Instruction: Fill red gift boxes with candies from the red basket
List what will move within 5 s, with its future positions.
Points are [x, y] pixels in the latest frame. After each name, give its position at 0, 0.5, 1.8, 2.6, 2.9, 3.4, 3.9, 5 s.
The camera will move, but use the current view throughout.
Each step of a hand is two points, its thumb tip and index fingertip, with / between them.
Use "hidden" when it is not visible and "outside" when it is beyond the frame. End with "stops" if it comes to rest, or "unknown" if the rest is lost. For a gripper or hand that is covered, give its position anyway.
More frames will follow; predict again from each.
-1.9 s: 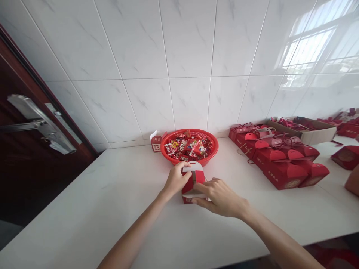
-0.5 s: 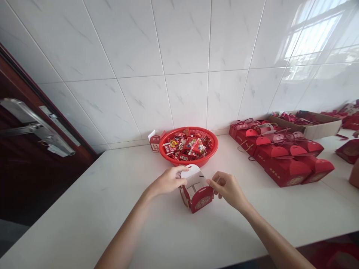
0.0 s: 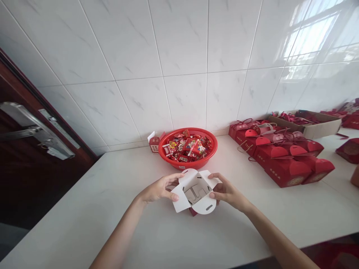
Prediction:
handful of red wrapped candies: hidden hidden [193, 142] [211, 133] [213, 134] [211, 133] [209, 136] [208, 136]
left hand: [179, 200]/[186, 176] [182, 194]/[184, 171] [194, 146]/[192, 143] [195, 154]/[193, 149] [179, 147]/[179, 141] [192, 158]/[195, 157] [193, 154]/[193, 155] [195, 154]/[196, 155]
right hand: [209, 194]/[209, 181] [206, 184]/[204, 171] [193, 143]/[194, 142] [205, 133]/[209, 135] [208, 133]/[211, 135] [205, 134]/[208, 135] stops

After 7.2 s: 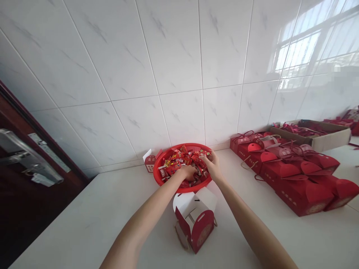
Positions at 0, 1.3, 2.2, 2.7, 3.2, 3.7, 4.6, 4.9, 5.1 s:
left hand: [193, 180]/[196, 179] [193, 180]/[194, 174] [181, 153]/[181, 152] [183, 154]/[181, 153] [188, 154]/[185, 148] [190, 154]/[187, 149] [194, 160]/[197, 148] [190, 172]/[196, 171] [192, 173]/[194, 172]

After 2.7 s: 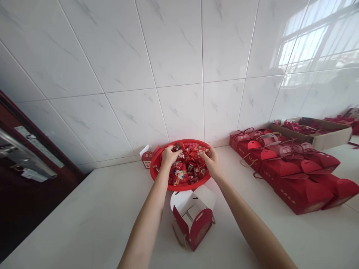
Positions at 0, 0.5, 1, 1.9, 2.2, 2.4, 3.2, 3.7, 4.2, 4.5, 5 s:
handful of red wrapped candies: [204, 151] [204, 151] [203, 152] [200, 152] [202, 151] [203, 152] [199, 162] [195, 193] [186, 219] stops
left hand: [182, 151]/[180, 150] [186, 151]/[183, 145] [189, 151]/[186, 145] [193, 157]/[196, 145] [188, 169]/[195, 168] [191, 170]/[192, 169] [188, 177]/[189, 175] [182, 201]/[183, 197] [171, 221]/[177, 202] [178, 190]/[181, 184] [196, 180]/[200, 178]
right hand: [199, 152]/[200, 148] [200, 151]/[202, 148] [199, 152]/[199, 147] [199, 150]/[199, 150] [204, 147]/[203, 147] [204, 147]/[203, 147] [199, 170]/[195, 168] [193, 198]/[193, 202] [189, 193]/[183, 194] [209, 168]/[204, 170] [208, 170]/[206, 174]

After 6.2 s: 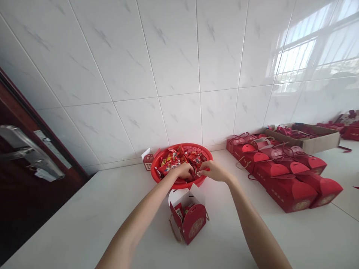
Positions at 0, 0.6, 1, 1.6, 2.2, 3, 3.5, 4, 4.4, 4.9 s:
red gift box with tan handles: [188, 217] [188, 217] [188, 217] [188, 217] [189, 217] [192, 219] [198, 229] [196, 226] [189, 219] [187, 218]
small bunch of wrapped candies: [200, 173] [197, 165] [194, 165] [191, 180] [189, 212] hidden hidden hidden hidden hidden
left hand: [190, 178]/[193, 179] [196, 160]/[195, 159] [196, 159]/[192, 164] [193, 152]/[193, 159] [175, 215]/[179, 209] [184, 210]/[179, 191] [188, 222]/[189, 204] [192, 222]/[191, 215] [183, 213]/[185, 207] [181, 207]/[186, 205]
right hand: [202, 172]/[202, 175] [197, 168]/[195, 160] [192, 167]/[193, 164] [190, 188]/[186, 183] [196, 210]/[192, 204] [203, 247]/[201, 222] [203, 230]/[205, 211] [204, 220]/[201, 201] [201, 209]/[204, 207] [183, 198]/[191, 197]

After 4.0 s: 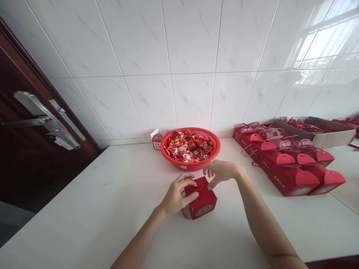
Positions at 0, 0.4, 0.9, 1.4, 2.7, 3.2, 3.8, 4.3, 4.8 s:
red gift box with tan handles: [199, 198] [193, 192] [192, 191] [195, 190] [209, 183] [307, 178] outside outside outside
left hand: [197, 194]/[197, 188] [190, 186]/[191, 182] [188, 181]/[192, 180] [178, 184]/[183, 174] [205, 174]/[210, 151] [223, 227]/[228, 232] [224, 227]/[227, 234] [225, 228]/[228, 236] [222, 232]/[228, 236]
right hand: [208, 193]/[206, 179] [205, 185]/[208, 184] [192, 172]/[199, 173] [190, 179]/[192, 176] [207, 159]/[200, 148] [287, 148]/[288, 137] unknown

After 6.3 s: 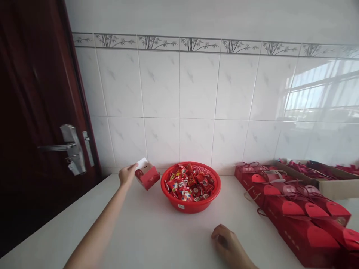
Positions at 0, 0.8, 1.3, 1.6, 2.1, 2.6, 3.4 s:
red gift box with red cord handles: [147, 175] [187, 245] [190, 247] stops
left hand: [138, 165]/[139, 166] [178, 226]/[188, 206] [177, 220]/[186, 211] [183, 195]/[188, 197] [188, 204]/[194, 199] [188, 206]/[196, 195] [189, 204]/[201, 198]
right hand: [216, 244]/[212, 244] [197, 226]/[196, 210] [206, 200]/[205, 203] [199, 196]/[199, 194] [197, 202]/[194, 195] [199, 186]/[195, 186] [202, 180]/[198, 179]

